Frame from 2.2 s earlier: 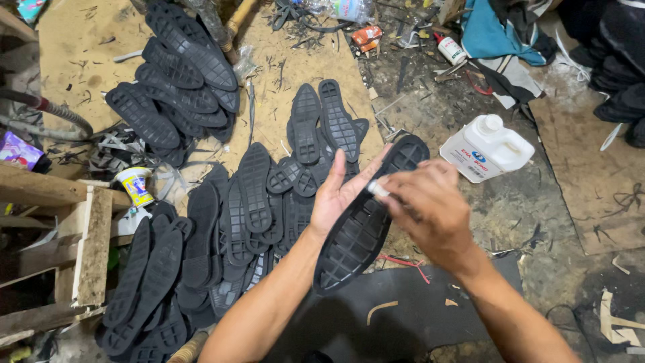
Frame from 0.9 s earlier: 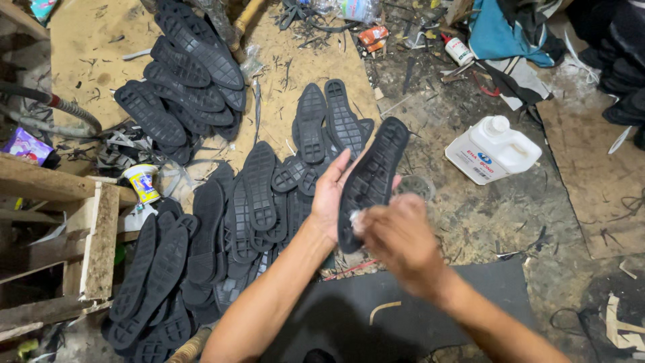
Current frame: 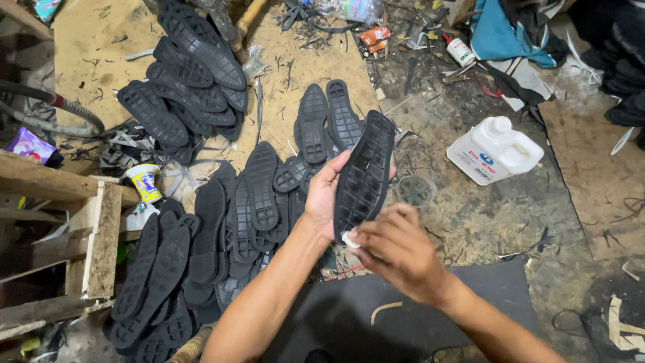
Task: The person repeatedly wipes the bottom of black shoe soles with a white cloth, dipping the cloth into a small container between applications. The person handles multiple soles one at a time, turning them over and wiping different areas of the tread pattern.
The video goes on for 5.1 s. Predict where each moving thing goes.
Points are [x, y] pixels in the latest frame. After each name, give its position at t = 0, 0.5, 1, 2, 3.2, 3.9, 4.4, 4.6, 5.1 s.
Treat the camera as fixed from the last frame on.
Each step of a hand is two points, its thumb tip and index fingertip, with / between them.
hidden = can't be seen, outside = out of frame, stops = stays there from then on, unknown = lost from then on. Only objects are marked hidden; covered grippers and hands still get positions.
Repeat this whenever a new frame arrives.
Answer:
small white cloth wad: [350, 239] [352, 219] [386, 212] [424, 179] [405, 177] [358, 214] [352, 225] [348, 234] [355, 229]
black shoe sole: [364, 176] [364, 177] [174, 75] [159, 88] stops
black shoe sole: [313, 122] [313, 122] [313, 122] [263, 117] [375, 183] [383, 179] [373, 174] [362, 173] [353, 167]
left hand: [347, 152]/[385, 152] [339, 158]/[374, 160] [137, 71]/[166, 61] [276, 130]/[227, 108] [363, 159]/[377, 131] [368, 168]/[382, 139] [355, 147]/[379, 131] [338, 146]/[355, 120] [330, 138]/[345, 111]
right hand: [364, 247]/[365, 234] [362, 237]/[358, 221] [393, 220]/[394, 203] [429, 182]/[433, 173] [413, 186]/[415, 171] [367, 228]/[368, 211] [360, 238]/[360, 225] [354, 247]/[355, 232] [365, 241]/[368, 229]

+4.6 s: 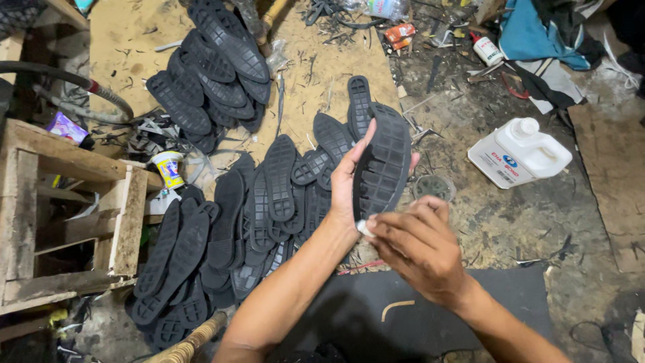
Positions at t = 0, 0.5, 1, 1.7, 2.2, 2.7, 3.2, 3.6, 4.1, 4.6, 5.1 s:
small white cloth wad: [365, 228] [372, 223] [406, 210] [405, 192] [408, 195] [442, 159] [438, 189] [456, 168] [408, 205] [442, 171] [452, 144]
black shoe sole: [382, 168] [373, 162] [361, 164] [378, 174] [382, 179] [386, 188] [365, 198] [367, 201] [372, 203] [379, 208] [387, 215]
left hand: [358, 141]/[376, 115] [352, 133]/[368, 106] [343, 140]/[384, 123] [356, 157]/[393, 123] [357, 165]/[400, 133] [357, 175]/[406, 147] [361, 158]/[394, 149] [363, 172]/[396, 141] [367, 181]/[407, 149] [371, 189]/[412, 146] [385, 196]/[427, 149]
right hand: [371, 242]/[373, 227] [382, 237]/[386, 224] [411, 224]/[417, 207] [410, 209]/[418, 195] [413, 212]/[423, 200] [454, 174]/[456, 157] [440, 194]/[442, 183] [464, 175]/[467, 161] [419, 215]/[422, 203] [453, 183]/[456, 170] [454, 154]/[464, 142]

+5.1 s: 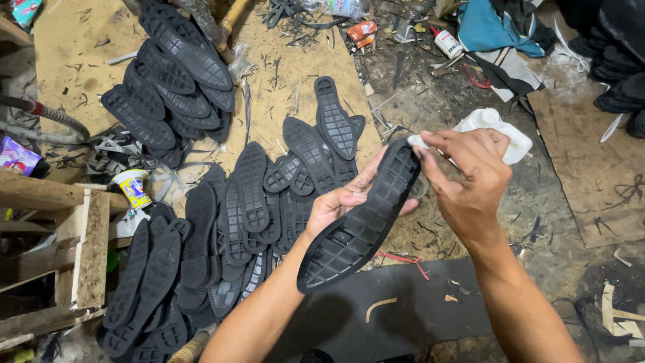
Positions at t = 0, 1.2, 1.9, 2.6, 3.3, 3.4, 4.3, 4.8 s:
small white cloth wad: [415, 141] [374, 186] [340, 219] [330, 253] [406, 146] [405, 144] [355, 205] [369, 224]
black shoe sole: [360, 217] [357, 217] [360, 207] [345, 197] [360, 214] [360, 212] [345, 183] [183, 88]
left hand: [355, 199]/[393, 147] [333, 157]/[386, 150] [325, 155]/[381, 148] [339, 165]/[353, 129] [357, 191]/[381, 151] [358, 188]/[381, 147] [327, 166]/[333, 137] [142, 66]/[155, 55]
right hand: [419, 151]/[427, 138] [381, 196]/[383, 181] [352, 240]/[351, 228] [340, 270]/[339, 263] [413, 158]/[414, 144] [412, 153]/[416, 138] [359, 225]/[357, 210] [381, 233]/[380, 214]

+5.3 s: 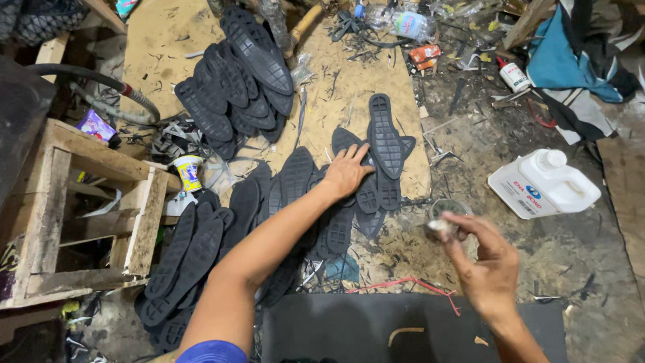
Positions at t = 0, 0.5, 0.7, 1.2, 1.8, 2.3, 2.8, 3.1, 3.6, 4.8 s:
small white cloth wad: [438, 227] [477, 205] [459, 216] [455, 217] [427, 201] [393, 236] [374, 258] [375, 249] [387, 241] [455, 217]
black shoe sole: [355, 166] [395, 158] [393, 160] [394, 195] [420, 220] [420, 211] [405, 200] [402, 197] [386, 191] [381, 204]
left hand: [368, 172]/[375, 167] [367, 162]/[364, 155] [360, 163]/[358, 151] [356, 175]/[382, 144] [403, 195]/[424, 168] [400, 198]/[418, 173] [391, 180]/[408, 157] [387, 174]/[405, 154] [360, 159]/[388, 151] [361, 168]/[402, 162]
right hand: [446, 236]/[447, 215] [479, 211]/[484, 199] [462, 221]/[466, 208] [457, 220]/[459, 208] [436, 205]/[440, 188] [401, 248]/[406, 233] [385, 270]/[388, 254] [382, 263]/[387, 249] [391, 262]/[394, 246] [457, 224]/[458, 214]

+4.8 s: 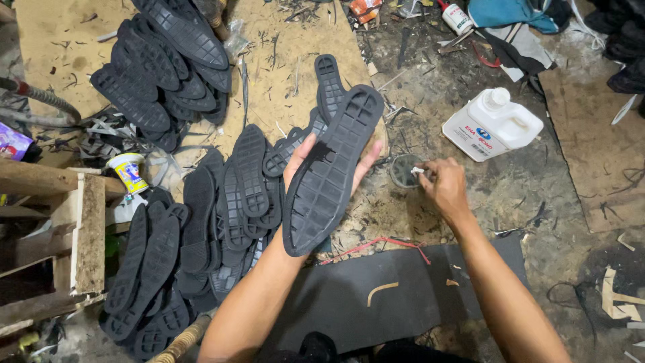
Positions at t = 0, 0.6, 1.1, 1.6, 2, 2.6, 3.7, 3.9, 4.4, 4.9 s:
small white cloth wad: [417, 171] [358, 205] [356, 211] [342, 235] [407, 147] [418, 143] [425, 125] [420, 129] [377, 165] [367, 186]
black shoe sole: [331, 171] [345, 172] [347, 176] [348, 178] [353, 186] [353, 189] [362, 197] stops
left hand: [311, 138]/[353, 124] [328, 141]/[352, 110] [332, 148]/[363, 116] [333, 151]/[370, 117] [332, 161]/[372, 128] [334, 168]/[382, 126] [346, 179]/[396, 139] [346, 180]/[397, 140] [339, 148]/[392, 139] [325, 143]/[386, 140]
right hand: [420, 177]/[420, 167] [367, 219]/[367, 202] [369, 218]/[370, 205] [365, 247]/[362, 235] [411, 160]/[414, 147] [426, 153]/[431, 143] [430, 136]/[437, 124] [427, 140]/[430, 126] [389, 174]/[394, 161] [380, 199]/[380, 186]

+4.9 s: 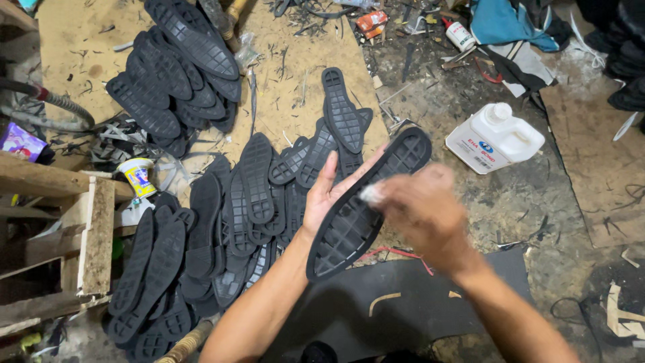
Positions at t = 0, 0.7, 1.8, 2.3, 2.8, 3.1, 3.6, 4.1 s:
small white cloth wad: [371, 195] [334, 241] [421, 131] [356, 211] [377, 214] [395, 194] [427, 177] [439, 169]
black shoe sole: [364, 207] [358, 189] [363, 199] [345, 187] [244, 123] [194, 38] stops
black shoe sole: [342, 110] [342, 110] [342, 110] [342, 110] [342, 110] [342, 110] [342, 110] [358, 69]
left hand: [331, 152]/[390, 150] [324, 145]/[375, 136] [331, 161]/[384, 151] [312, 153]/[362, 148] [188, 96]/[223, 82] [247, 89]/[225, 74] [358, 119]/[373, 110] [348, 89]/[339, 80]
right hand: [384, 208]/[384, 195] [346, 258]/[341, 242] [427, 144]/[432, 129] [364, 227]/[363, 213] [388, 223]/[387, 203] [401, 203]/[403, 181] [429, 188]/[431, 172] [441, 181]/[444, 164]

